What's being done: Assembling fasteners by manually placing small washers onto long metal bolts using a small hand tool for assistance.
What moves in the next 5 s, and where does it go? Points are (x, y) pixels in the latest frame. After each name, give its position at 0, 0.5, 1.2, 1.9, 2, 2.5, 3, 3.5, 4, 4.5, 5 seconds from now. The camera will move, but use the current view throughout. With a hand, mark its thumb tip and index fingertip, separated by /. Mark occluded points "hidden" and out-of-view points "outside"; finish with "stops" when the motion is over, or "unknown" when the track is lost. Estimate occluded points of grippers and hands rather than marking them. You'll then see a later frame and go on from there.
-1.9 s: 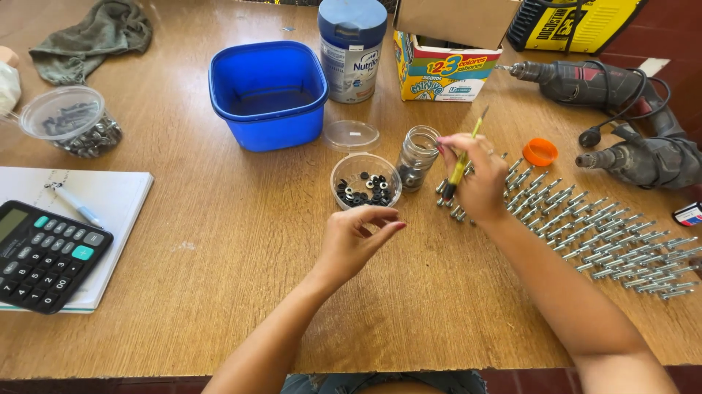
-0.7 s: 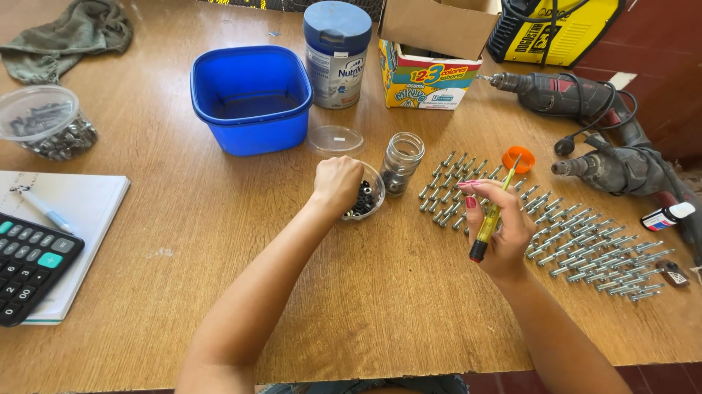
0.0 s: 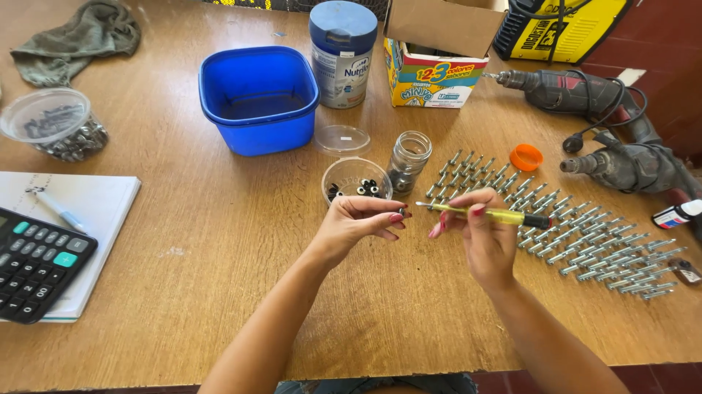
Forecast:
yellow screwdriver with black and red cap: (485, 213) (477, 231) (472, 238) (474, 239) (474, 240) (472, 239) (473, 240) (473, 240) (471, 242) (474, 242) (443, 253)
small black washer: (401, 211) (402, 218) (406, 226) (406, 226) (407, 226) (405, 226) (407, 228) (408, 230) (407, 228) (411, 235) (410, 226)
left hand: (399, 220)/(402, 203) (399, 225)/(402, 212) (404, 233)/(406, 218) (403, 235)/(406, 219) (402, 235)/(405, 219) (403, 233)/(405, 218) (405, 236)/(408, 220) (406, 239)/(408, 222) (404, 237)/(407, 222) (407, 245)/(410, 228) (407, 234)/(407, 220)
right hand: (480, 207)/(453, 203) (453, 219)/(450, 221) (444, 231)/(441, 230) (447, 229)/(443, 229) (446, 229)/(444, 228) (442, 228)/(440, 232) (443, 228)/(439, 232) (444, 228)/(442, 231) (441, 231)/(439, 233) (442, 235)/(439, 237) (412, 235)/(417, 231)

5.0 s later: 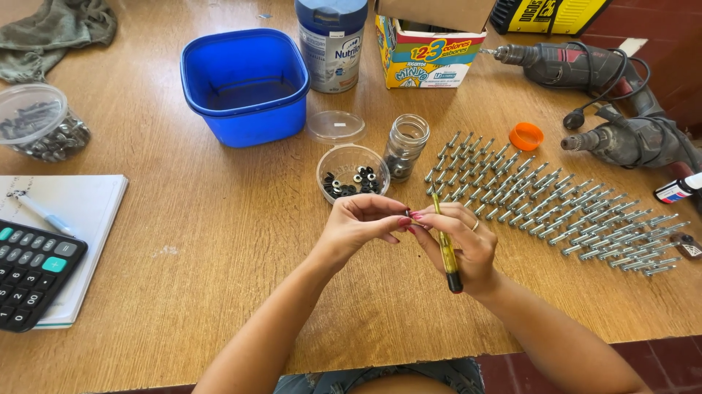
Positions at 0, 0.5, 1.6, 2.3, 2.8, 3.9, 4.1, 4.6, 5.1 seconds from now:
yellow screwdriver with black and red cap: (444, 242) (459, 174) (466, 224) (458, 228) (454, 220) (453, 229) (456, 227) (462, 228) (463, 229)
small black washer: (409, 214) (425, 152) hidden hidden hidden hidden hidden hidden hidden
small black washer: hidden hidden hidden (386, 200) (387, 205) (391, 205) (394, 204) (399, 210) (397, 211)
left hand: (407, 223)/(406, 208) (375, 199)/(374, 187) (353, 172)/(355, 173) (387, 208)/(388, 194) (391, 211)/(390, 195) (395, 210)/(391, 200) (396, 209)/(394, 202) (401, 216)/(404, 200) (397, 214)/(403, 203)
right hand: (411, 224)/(417, 220) (432, 157)/(433, 155) (442, 202)/(438, 198) (446, 215)/(424, 215) (426, 215)/(423, 212) (427, 221)/(423, 221) (429, 219)/(425, 220) (433, 221)/(430, 222) (432, 225)/(429, 225)

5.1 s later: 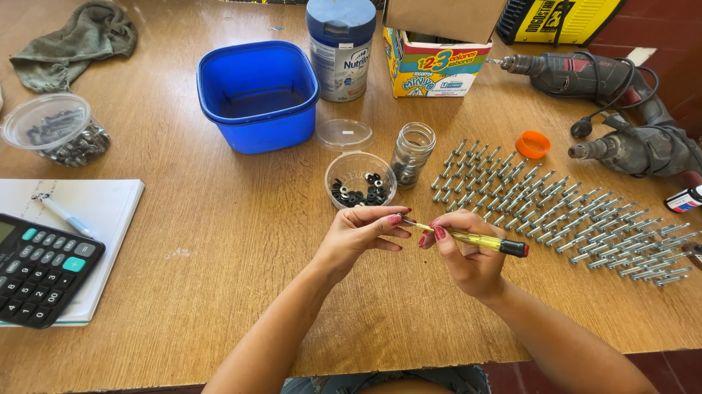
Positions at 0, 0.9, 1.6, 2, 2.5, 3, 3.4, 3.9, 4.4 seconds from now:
yellow screwdriver with black and red cap: (465, 235) (469, 236) (467, 238) (469, 239) (472, 240) (471, 240) (474, 236) (452, 243) (462, 192)
small black washer: (400, 217) (404, 220) (406, 223) (408, 225) (410, 226) (411, 227) (409, 223) (409, 226) hidden
left hand: (400, 220)/(407, 209) (402, 225)/(410, 213) (404, 227)/(412, 215) (406, 229)/(412, 217) (407, 231)/(413, 218) (407, 231)/(414, 219) (405, 227)/(412, 215) (405, 229)/(411, 213) (364, 209)/(373, 200)
right hand: (434, 231)/(432, 230) (441, 230)/(436, 231) (433, 233)/(430, 232) (438, 231)/(433, 234) (442, 232)/(434, 235) (443, 230)/(435, 234) (445, 229)/(435, 231) (427, 227)/(423, 218) (433, 182)/(437, 180)

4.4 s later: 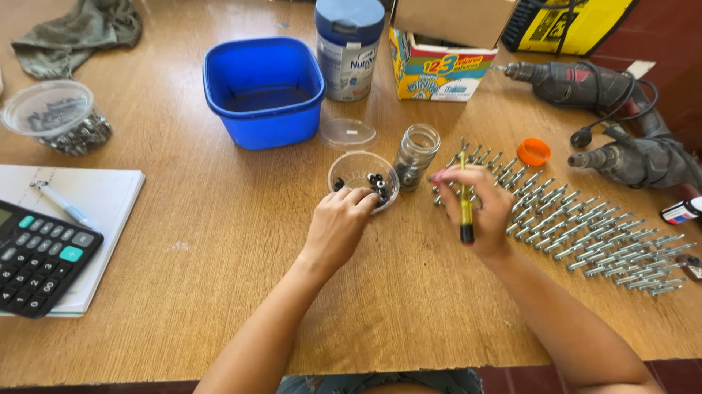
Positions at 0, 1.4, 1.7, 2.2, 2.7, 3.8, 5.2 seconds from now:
yellow screwdriver with black and red cap: (465, 194) (471, 208) (465, 215) (487, 236) (473, 235) (473, 242) (477, 249)
small black washer: hidden hidden hidden (387, 195) (401, 204) (410, 219) (413, 224)
left hand: (366, 208)/(376, 200) (364, 190)/(366, 186) (357, 193)/(365, 196) (386, 197)/(383, 197) (399, 208)/(401, 194) (409, 221)/(414, 214) (413, 228)/(419, 218)
right hand: (436, 183)/(440, 181) (449, 200)/(446, 190) (444, 205)/(440, 196) (471, 222)/(453, 200) (449, 224)/(448, 218) (446, 229)/(440, 232) (449, 235)/(441, 239)

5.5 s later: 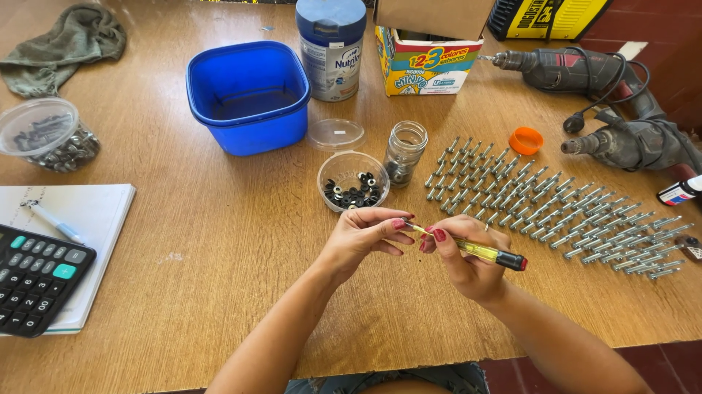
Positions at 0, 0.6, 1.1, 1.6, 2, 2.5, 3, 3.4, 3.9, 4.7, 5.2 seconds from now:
yellow screwdriver with black and red cap: (467, 245) (442, 234) (457, 190) (445, 151) (471, 185) (473, 226) (463, 231) (457, 233) (460, 241) stops
small black washer: (404, 221) (405, 217) (421, 174) hidden hidden hidden hidden hidden hidden hidden hidden
small black washer: hidden hidden hidden hidden hidden (377, 194) (393, 214) (395, 220) (396, 224) (398, 226) (400, 228)
left hand: (403, 224)/(408, 214) (401, 225)/(402, 205) (354, 197)/(359, 187) (352, 187)/(355, 187) (350, 184)/(360, 177) (376, 201)/(376, 185) (389, 217)/(395, 203) (396, 229)/(399, 208) (398, 233)/(398, 210) (399, 239)/(400, 215) (401, 240)/(402, 217)
right hand: (438, 231)/(430, 237) (411, 227)/(411, 218) (428, 182)/(431, 179) (423, 141)/(421, 136) (449, 174)/(444, 165) (450, 214)/(459, 200) (437, 226)/(431, 224) (432, 227)/(430, 227) (431, 232)/(431, 233) stops

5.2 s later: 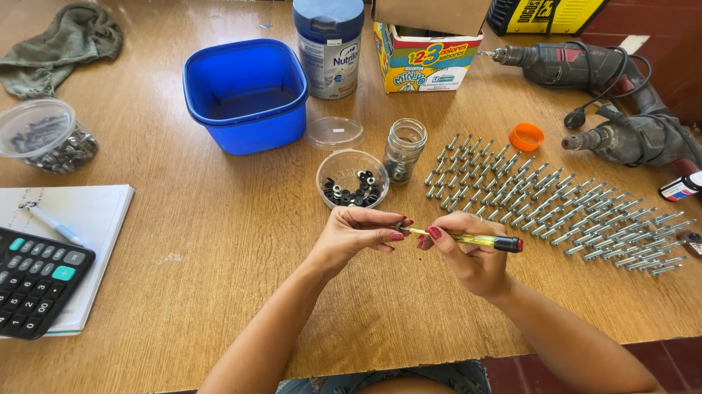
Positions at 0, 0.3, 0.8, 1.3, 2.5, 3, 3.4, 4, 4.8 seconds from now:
yellow screwdriver with black and red cap: (462, 238) (460, 236) (465, 221) (446, 206) (460, 203) (451, 210) (454, 213) stops
small black washer: (399, 227) (399, 227) (392, 215) (406, 201) hidden hidden hidden hidden hidden
left hand: (400, 238)/(401, 215) (400, 239)/(401, 216) (399, 224)/(395, 206) (385, 212)/(395, 194) (381, 192)/(376, 185) (409, 219)/(407, 206) (409, 213)/(411, 206) (399, 213)/(400, 207) (414, 224)/(412, 216)
right hand: (435, 229)/(431, 235) (430, 229)/(426, 235) (434, 212)/(424, 205) (415, 204)/(414, 198) (432, 201)/(430, 190) (416, 208)/(422, 199) (415, 211)/(422, 203) (423, 208)/(431, 205) (420, 213)/(431, 210)

